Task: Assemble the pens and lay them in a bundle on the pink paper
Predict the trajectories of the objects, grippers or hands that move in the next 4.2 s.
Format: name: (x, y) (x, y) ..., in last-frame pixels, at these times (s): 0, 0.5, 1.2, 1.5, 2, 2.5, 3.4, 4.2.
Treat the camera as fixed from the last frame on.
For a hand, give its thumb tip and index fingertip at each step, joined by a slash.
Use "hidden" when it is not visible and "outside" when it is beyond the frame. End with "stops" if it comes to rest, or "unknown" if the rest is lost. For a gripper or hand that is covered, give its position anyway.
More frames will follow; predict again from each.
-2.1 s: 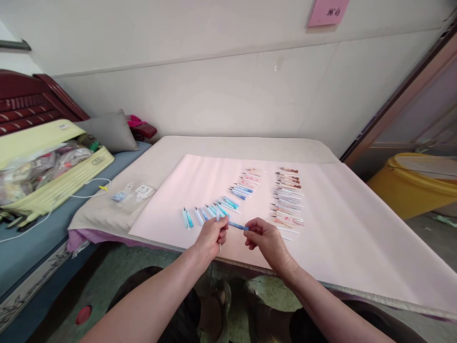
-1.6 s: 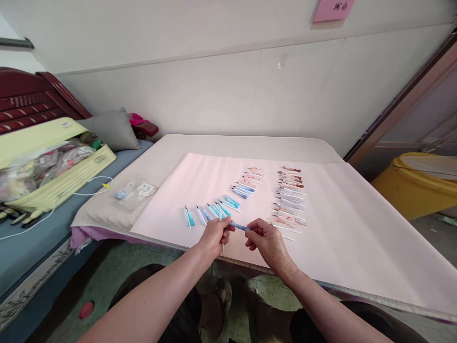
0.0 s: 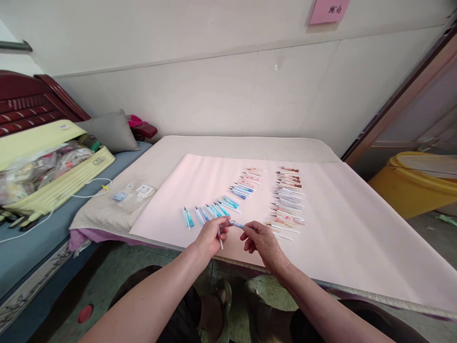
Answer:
blue pen barrel: (239, 226) (238, 229) (241, 227) (240, 225) (232, 232) (225, 238) (234, 229) (236, 226)
pale blue pen tip with refill: (219, 235) (221, 234) (223, 236) (224, 237) (213, 225) (205, 217) (220, 218) (225, 218)
left hand: (227, 218)/(229, 217) (227, 216)/(231, 219) (230, 217)/(233, 219) (231, 216)/(234, 218) (213, 207)/(217, 211) (202, 203)/(206, 209) (215, 206)/(222, 212) (220, 207)/(226, 211)
right hand: (244, 227)/(243, 232) (242, 231)/(241, 236) (243, 229)/(242, 233) (243, 227)/(244, 230) (239, 230)/(239, 238) (232, 238)/(232, 247) (241, 230)/(239, 237) (244, 225)/(240, 235)

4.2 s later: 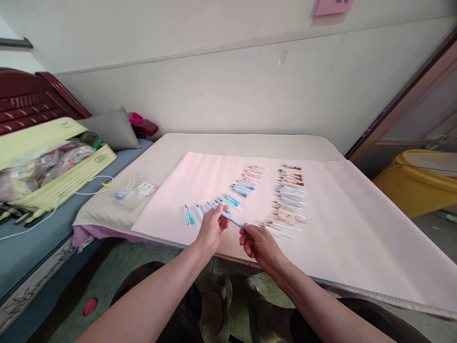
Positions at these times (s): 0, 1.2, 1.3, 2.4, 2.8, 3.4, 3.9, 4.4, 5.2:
left hand: (221, 204)/(227, 208) (225, 208)/(224, 209) (224, 207)/(222, 210) (226, 208)/(223, 203) (229, 209)/(228, 209) (232, 212)/(231, 215) (233, 213)/(233, 216) (230, 210)/(230, 213) (224, 206)/(225, 209)

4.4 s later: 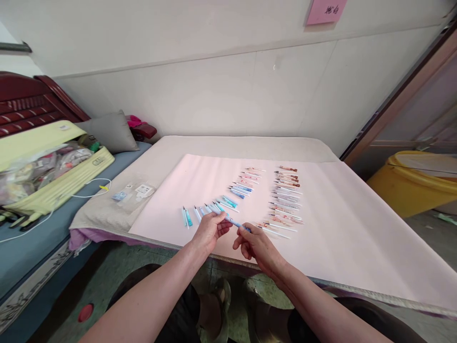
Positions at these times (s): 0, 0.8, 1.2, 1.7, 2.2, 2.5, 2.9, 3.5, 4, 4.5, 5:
blue pen barrel: (239, 226) (235, 221) (234, 222) (232, 224) (231, 225) (236, 232) (229, 235) (228, 237) (224, 235) (164, 200) (165, 200)
pale blue pen tip with refill: (226, 217) (221, 215) (221, 215) (222, 216) (221, 215) (224, 217) (221, 215) (221, 209) (217, 207) (167, 195) (168, 195)
left hand: (227, 211)/(227, 215) (221, 208)/(222, 210) (222, 208)/(223, 210) (232, 215)/(232, 221) (227, 211)/(226, 218) (227, 210)/(228, 216) (222, 207)/(225, 211) (226, 209)/(229, 213) (221, 205)/(224, 207) (171, 195)/(171, 199) (165, 204)/(164, 205)
right hand: (241, 226)/(238, 233) (246, 220)/(243, 231) (245, 220)/(242, 231) (238, 227)/(239, 239) (238, 226)/(237, 238) (240, 225)/(235, 233) (234, 250)/(225, 234) (234, 252)/(225, 239) (236, 254)/(223, 230) (237, 245)/(229, 230) (238, 249)/(228, 240)

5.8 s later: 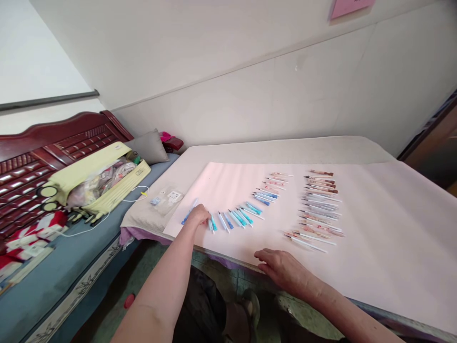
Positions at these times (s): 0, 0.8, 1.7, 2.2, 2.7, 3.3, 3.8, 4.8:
white pen refill: (211, 225) (210, 222) (266, 222) (258, 224) (257, 225) (258, 224) (260, 227) (263, 228)
pale teal pen grip: (209, 224) (208, 220) (258, 223) (243, 211) (244, 211) (247, 212) (252, 217) (256, 219)
left hand: (209, 220)/(208, 219) (211, 215)/(208, 212) (255, 218)/(253, 218) (242, 211)/(243, 209) (242, 211)/(244, 209) (251, 212)/(250, 212) (252, 213)/(251, 215) (264, 223)/(262, 227)
right hand: (263, 263)/(254, 260) (263, 260)/(254, 254) (266, 235)/(264, 236) (267, 237)/(263, 244) (267, 239)/(265, 250) (268, 238)/(267, 248) (268, 236)/(271, 239) (269, 234)/(273, 238)

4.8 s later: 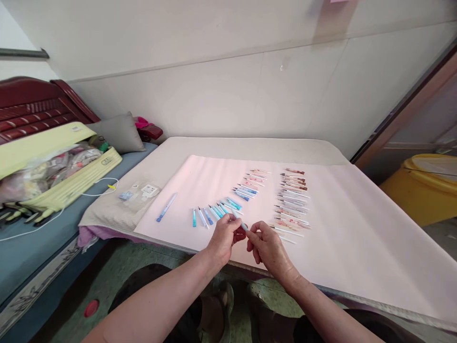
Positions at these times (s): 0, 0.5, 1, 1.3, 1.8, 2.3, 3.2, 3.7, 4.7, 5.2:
teal pen barrel: (194, 218) (194, 218) (194, 218) (194, 218) (189, 217) (238, 223) stops
white pen refill: (243, 226) (238, 228) (191, 198) (167, 183) (168, 186) (217, 207) hidden hidden hidden hidden
pale teal pen grip: (237, 217) (232, 221) (184, 197) (157, 185) (157, 187) (205, 200) (222, 206) stops
right hand: (248, 230)/(252, 234) (243, 234)/(245, 235) (229, 235)/(231, 237) (194, 233)/(197, 230) (192, 220)/(194, 223) (240, 229)/(241, 232) (246, 231)/(244, 236) stops

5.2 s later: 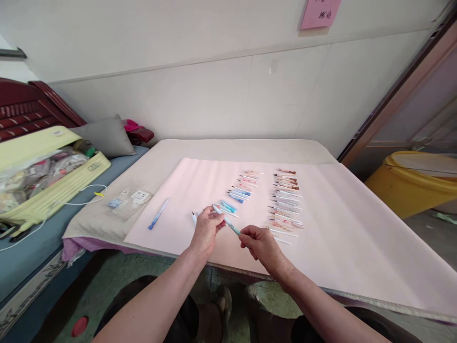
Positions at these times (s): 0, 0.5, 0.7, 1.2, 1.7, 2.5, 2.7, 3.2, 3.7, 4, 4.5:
teal pen barrel: (235, 230) (237, 234) (238, 233) (234, 230) (233, 233) (233, 236) (233, 237) (209, 228) (168, 204) stops
pale teal pen grip: (218, 212) (220, 213) (220, 211) (219, 209) (225, 207) (226, 207) (228, 207) (212, 201) (171, 200) stops
left hand: (226, 213)/(223, 208) (228, 214)/(222, 209) (228, 215)/(223, 212) (225, 213)/(225, 213) (230, 216)/(231, 215) (232, 217)/(233, 216) (232, 217)/(234, 217) (210, 210)/(211, 210) (166, 207)/(167, 206) (164, 207)/(164, 207) (168, 208)/(167, 207)
right hand: (241, 235)/(241, 240) (241, 235)/(242, 243) (241, 233)/(243, 240) (239, 243)/(235, 223) (237, 248)/(231, 235) (238, 249)/(229, 238) (237, 251)/(228, 238) (239, 248)/(230, 235) (242, 250)/(238, 251) stops

